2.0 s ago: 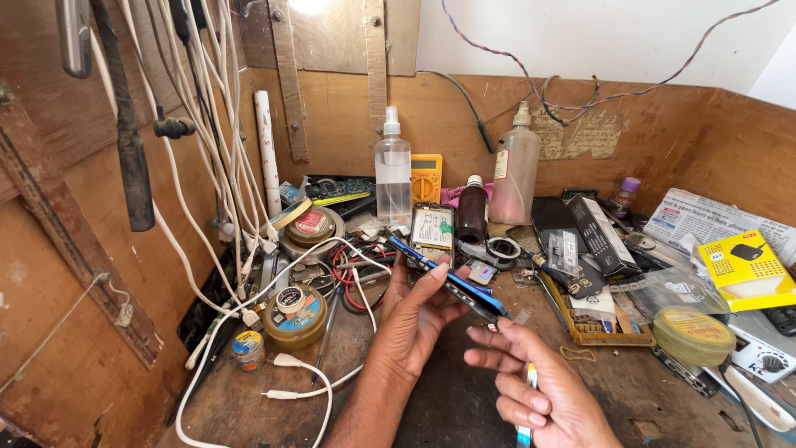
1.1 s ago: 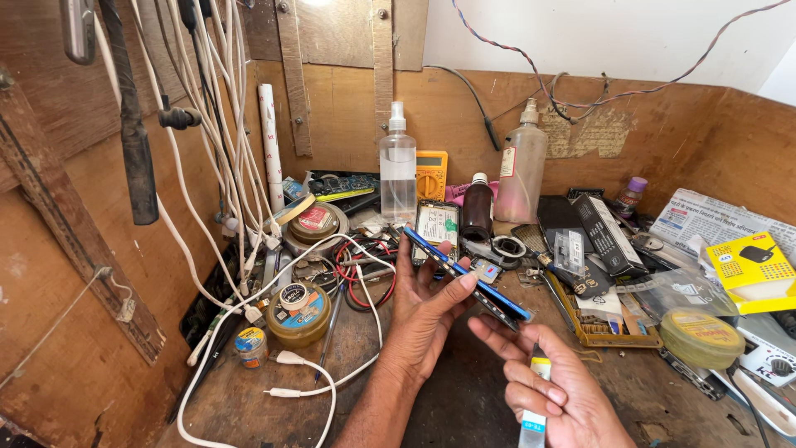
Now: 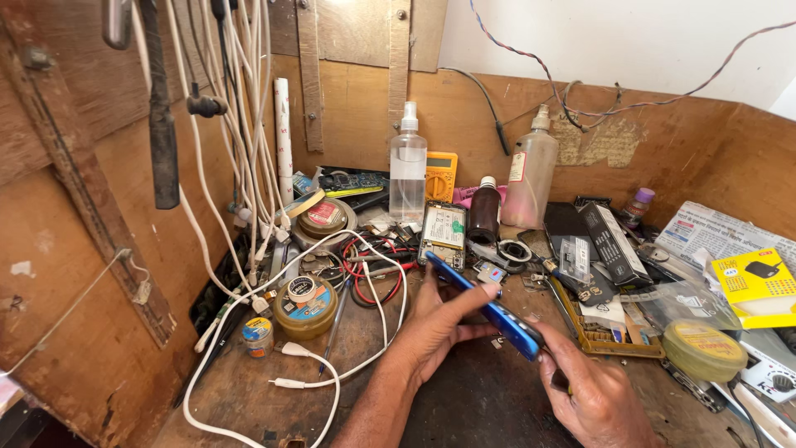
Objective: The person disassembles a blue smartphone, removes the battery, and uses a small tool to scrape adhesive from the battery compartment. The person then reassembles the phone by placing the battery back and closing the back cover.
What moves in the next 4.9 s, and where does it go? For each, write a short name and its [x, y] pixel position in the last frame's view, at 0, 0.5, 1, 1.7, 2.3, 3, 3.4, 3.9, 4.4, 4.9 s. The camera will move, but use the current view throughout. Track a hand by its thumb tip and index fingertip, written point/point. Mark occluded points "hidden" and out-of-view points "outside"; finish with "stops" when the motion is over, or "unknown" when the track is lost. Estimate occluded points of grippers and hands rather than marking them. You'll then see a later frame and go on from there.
white craft knife with yellow and blue label: [560, 378] [556, 377] [552, 381] [584, 378] [547, 321] [522, 307] [513, 300] [501, 292] [500, 275] [495, 271]
left hand: [491, 288]/[464, 258] [493, 299]/[461, 253] [508, 313]/[438, 256] [508, 326]/[436, 255] [512, 331]/[440, 257] [514, 338]/[446, 261] [510, 343]/[449, 256] [503, 319]/[450, 256] [503, 315]/[449, 253] [507, 320]/[453, 248]
right hand: [543, 360]/[544, 320] [541, 368]/[542, 324] [538, 367]/[540, 327] [539, 373]/[546, 328] [509, 282]/[495, 271] [487, 283]/[487, 282] [485, 287]/[482, 278] [489, 281]/[493, 278] [480, 255]/[479, 250] [477, 253]/[478, 252]

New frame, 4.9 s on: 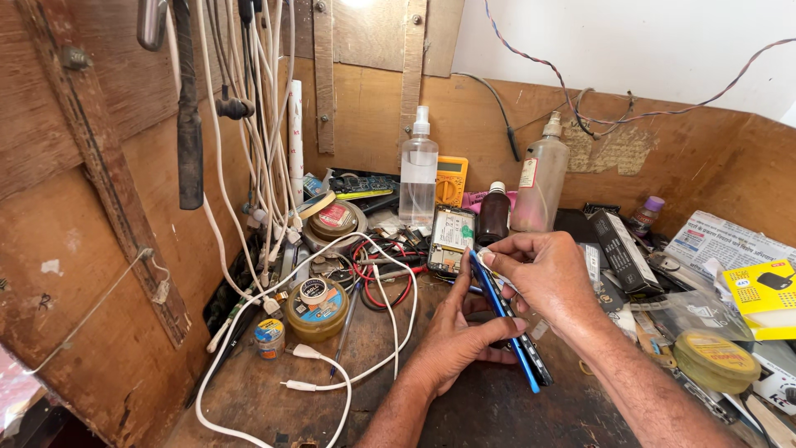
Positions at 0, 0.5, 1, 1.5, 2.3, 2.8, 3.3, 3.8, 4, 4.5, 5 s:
blue phone back cover: [502, 317] [504, 318] [527, 347] [539, 329] [526, 331] [523, 331] [521, 331] [523, 321] [524, 323] [523, 322] [519, 319]
smartphone body with battery: [515, 317] [515, 318] [544, 353] [550, 328] [537, 330] [535, 331] [540, 351] [534, 322] stops
white craft knife with yellow and blue label: [504, 276] [506, 278] [503, 275] [556, 272] [532, 289] [532, 288] [543, 288] [554, 288] [549, 279] stops
left hand: [516, 326]/[461, 253] [515, 325]/[459, 259] [544, 346]/[522, 288] [559, 338]/[503, 265] [542, 336]/[490, 266] [539, 338]/[494, 270] [533, 331]/[484, 270] [546, 337]/[484, 241] [548, 338]/[487, 241] [545, 335]/[490, 252] [542, 329]/[477, 246]
right hand: [486, 259]/[486, 258] [489, 259]/[489, 260] [475, 253]/[475, 253] [527, 246]/[532, 253] [514, 266]/[515, 272] [506, 265]/[508, 271] [501, 268]/[499, 266] [515, 256]/[519, 261] [512, 254]/[518, 261] [508, 254]/[507, 255] [528, 247]/[527, 252]

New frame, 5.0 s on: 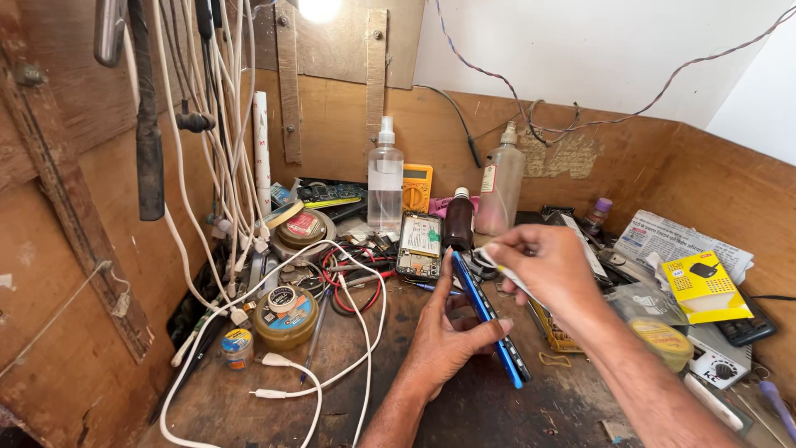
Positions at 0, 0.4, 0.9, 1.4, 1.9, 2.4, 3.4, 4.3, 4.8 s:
blue phone back cover: [485, 317] [480, 315] [468, 315] [465, 305] [460, 305] [453, 304] [441, 319] stops
smartphone body with battery: [496, 319] [492, 316] [495, 328] [501, 304] [510, 302] [502, 304] [499, 305] [501, 310] [504, 334]
white craft knife with yellow and blue label: [511, 276] [544, 319] [586, 355] stops
left hand: [506, 326]/[444, 250] [500, 321]/[438, 254] [486, 319]/[431, 258] [489, 303]/[427, 246] [486, 305]/[451, 239] [475, 301]/[435, 241] [443, 316]/[415, 267] [443, 324]/[424, 271] [446, 321]/[413, 268]
right hand: [490, 249]/[490, 253] [543, 321]/[548, 319] [514, 337]/[493, 325] [509, 327]/[478, 349] [526, 326]/[491, 336] [523, 323]/[485, 332] [531, 325]/[491, 326] [537, 324]/[492, 325] [541, 338]/[494, 344]

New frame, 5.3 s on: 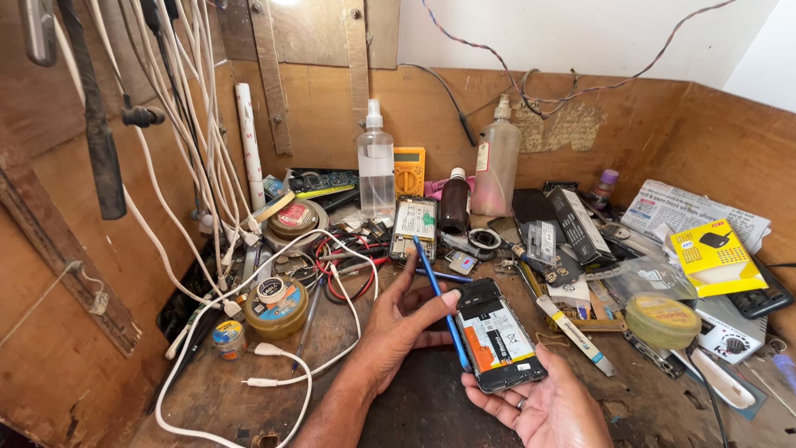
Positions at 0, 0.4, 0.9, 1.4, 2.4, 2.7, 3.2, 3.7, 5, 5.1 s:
blue phone back cover: [442, 304] [450, 301] [445, 305] [445, 304] [439, 305] [426, 299] [410, 268] [412, 254] stops
left hand: [450, 297]/[414, 256] [461, 300]/[425, 260] [462, 302]/[424, 267] [459, 304]/[436, 273] [457, 303]/[430, 275] [427, 288]/[433, 279] [401, 247]/[415, 247] [400, 241]/[391, 217] [488, 328]/[465, 329] [490, 333]/[475, 336]
right hand: [543, 337]/[498, 347] [531, 342]/[520, 357] [519, 346]/[527, 356] [472, 295]/[467, 299] [470, 284]/[470, 291] [510, 292]/[499, 291] [521, 291]/[510, 293] [524, 290]/[516, 294] [515, 304]/[518, 309] [519, 300]/[523, 304]

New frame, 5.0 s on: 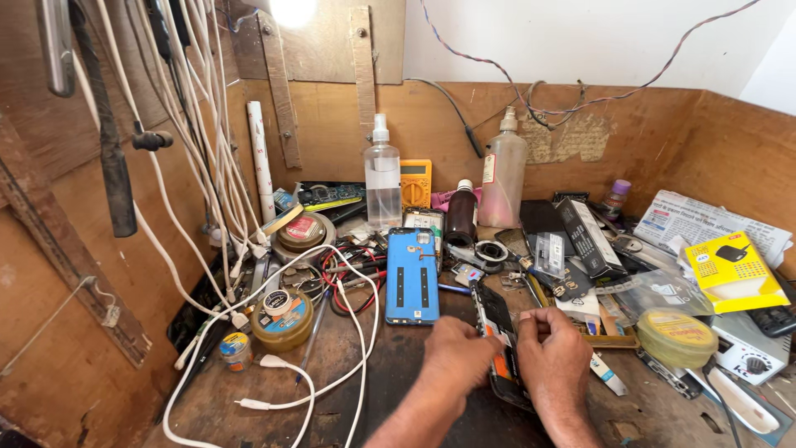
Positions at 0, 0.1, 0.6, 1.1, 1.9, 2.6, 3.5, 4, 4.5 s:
smartphone body with battery: [500, 343] [498, 347] [416, 266] [395, 267] [374, 270] [402, 270] [379, 268] [375, 268] [371, 271]
SIM card tray: hidden hidden [486, 332] [491, 333] [499, 335] [498, 332] [434, 277] [432, 275] hidden
left hand: [497, 341]/[473, 342] [499, 346]/[484, 349] [399, 267]/[413, 263] [377, 271]/[391, 266] [369, 276]/[379, 266] [397, 274]/[409, 264] [360, 272]/[385, 260] [355, 269]/[396, 256] [348, 269]/[389, 252]
right hand: [525, 317]/[528, 322] [529, 313]/[534, 317] [526, 314]/[522, 319] [482, 333]/[492, 329] [493, 325]/[506, 325] [495, 329]/[506, 329] [437, 280]/[442, 278] [441, 276]/[438, 268] [493, 352]/[508, 347]

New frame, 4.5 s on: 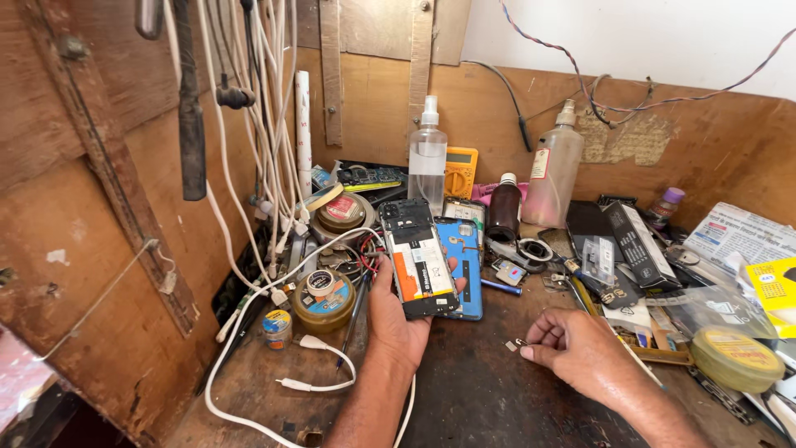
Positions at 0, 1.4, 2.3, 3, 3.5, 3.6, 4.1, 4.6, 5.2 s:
smartphone body with battery: [419, 259] [411, 256] [412, 258] [424, 261] [440, 259] [453, 259] [481, 279] [478, 272] [460, 258]
small blue screwdriver: [500, 286] [500, 286] [500, 286] [500, 286] [500, 286] [500, 286] [536, 296] [579, 309] [585, 289]
left hand: [380, 254]/[422, 240] [376, 254]/[416, 236] [378, 252]/[416, 238] [389, 255]/[428, 242] [403, 248]/[448, 241] [417, 247]/[463, 241] [447, 265]/[494, 260] [445, 260]/[489, 252] [427, 245]/[470, 237]
right hand: [520, 353]/[535, 349] [489, 301]/[498, 305] [498, 343]/[509, 341] [554, 303]/[550, 294] [512, 326]/[513, 318] [523, 311]/[519, 298] [522, 307]/[521, 287] [591, 268]/[602, 263] [563, 303]/[591, 264]

